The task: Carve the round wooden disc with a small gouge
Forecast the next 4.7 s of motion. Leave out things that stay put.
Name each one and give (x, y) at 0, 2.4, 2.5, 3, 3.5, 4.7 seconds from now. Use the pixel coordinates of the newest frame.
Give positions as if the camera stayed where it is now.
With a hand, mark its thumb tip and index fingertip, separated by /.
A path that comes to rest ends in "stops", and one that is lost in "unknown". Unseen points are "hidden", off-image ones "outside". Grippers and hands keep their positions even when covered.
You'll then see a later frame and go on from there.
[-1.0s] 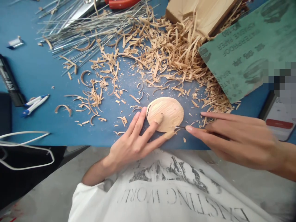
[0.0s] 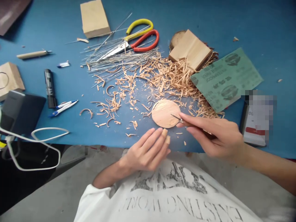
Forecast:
small wood-handled gouge: (194, 126) hidden hidden (193, 124) (195, 132) (194, 127)
left hand: (170, 152)/(169, 139) (154, 142)/(168, 129) (154, 142)/(168, 128) (155, 142)/(170, 129) (153, 141)/(166, 128) (154, 143)/(167, 130)

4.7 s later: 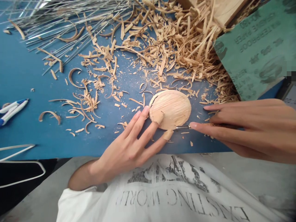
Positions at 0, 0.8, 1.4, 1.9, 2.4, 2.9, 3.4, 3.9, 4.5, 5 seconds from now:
small wood-handled gouge: (206, 125) (205, 126) (199, 140) (190, 146) (184, 152) (206, 142) (214, 136) (213, 129) (211, 129) (211, 128)
right hand: (219, 130)/(194, 128) (220, 137)/(193, 129) (193, 144)/(186, 137) (182, 142)/(184, 137) (178, 150)/(180, 139) (199, 137)/(210, 129) (207, 136)/(193, 131) (210, 130)/(196, 128) (210, 132)/(208, 121) (218, 132)/(196, 130)

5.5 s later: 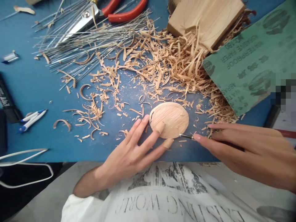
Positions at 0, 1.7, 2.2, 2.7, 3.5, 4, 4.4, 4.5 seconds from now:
small wood-handled gouge: hidden hidden hidden hidden (201, 139) (210, 139) (207, 136) (205, 135)

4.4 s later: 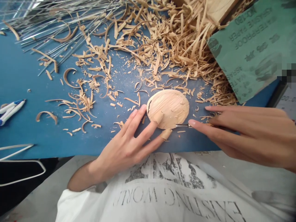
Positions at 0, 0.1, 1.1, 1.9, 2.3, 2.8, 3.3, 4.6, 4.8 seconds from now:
small wood-handled gouge: (206, 125) (205, 125) hidden (213, 123) (219, 134) (229, 138) (222, 139) (208, 119) (208, 119)
round wooden disc: (168, 109) (168, 109) (168, 109) (171, 112) (173, 113) (171, 113) (168, 113) (165, 112) (165, 112)
left hand: (149, 140)/(169, 130) (150, 141)/(169, 130) (151, 140)/(169, 128) (152, 146)/(167, 136) (157, 128)/(183, 106) (176, 121)/(217, 115) (156, 125)/(181, 81) (157, 145)/(162, 138) (155, 146)/(161, 139)

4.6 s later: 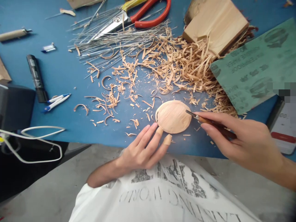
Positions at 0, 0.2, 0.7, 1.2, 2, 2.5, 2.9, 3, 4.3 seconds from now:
small wood-handled gouge: (210, 123) (210, 124) (212, 128) (211, 129) (208, 129) (211, 129) (210, 129) (210, 130) hidden
left hand: (164, 145)/(169, 138) (162, 145)/(168, 138) (166, 146)/(173, 136) (164, 147)/(178, 136) (156, 144)/(176, 136) (154, 141)/(177, 136) (155, 144)/(177, 136) (156, 144)/(177, 135) (153, 141)/(176, 134)
right hand: (203, 123)/(195, 115) (205, 124)/(196, 117) (222, 135)/(198, 130) (219, 130)/(198, 129) (229, 134)/(193, 131) (229, 133)/(197, 131) unknown

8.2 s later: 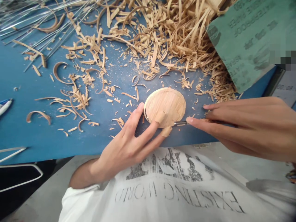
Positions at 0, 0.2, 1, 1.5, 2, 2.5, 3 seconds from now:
small wood-handled gouge: (203, 121) (203, 121) (205, 127) (206, 130) (208, 134) (206, 134) (197, 137)
left hand: (150, 139)/(169, 126) (152, 140)/(168, 126) (148, 138)/(169, 128) (147, 139)/(168, 130) (147, 138)/(169, 129) (144, 136)/(170, 128) (145, 136)/(171, 129)

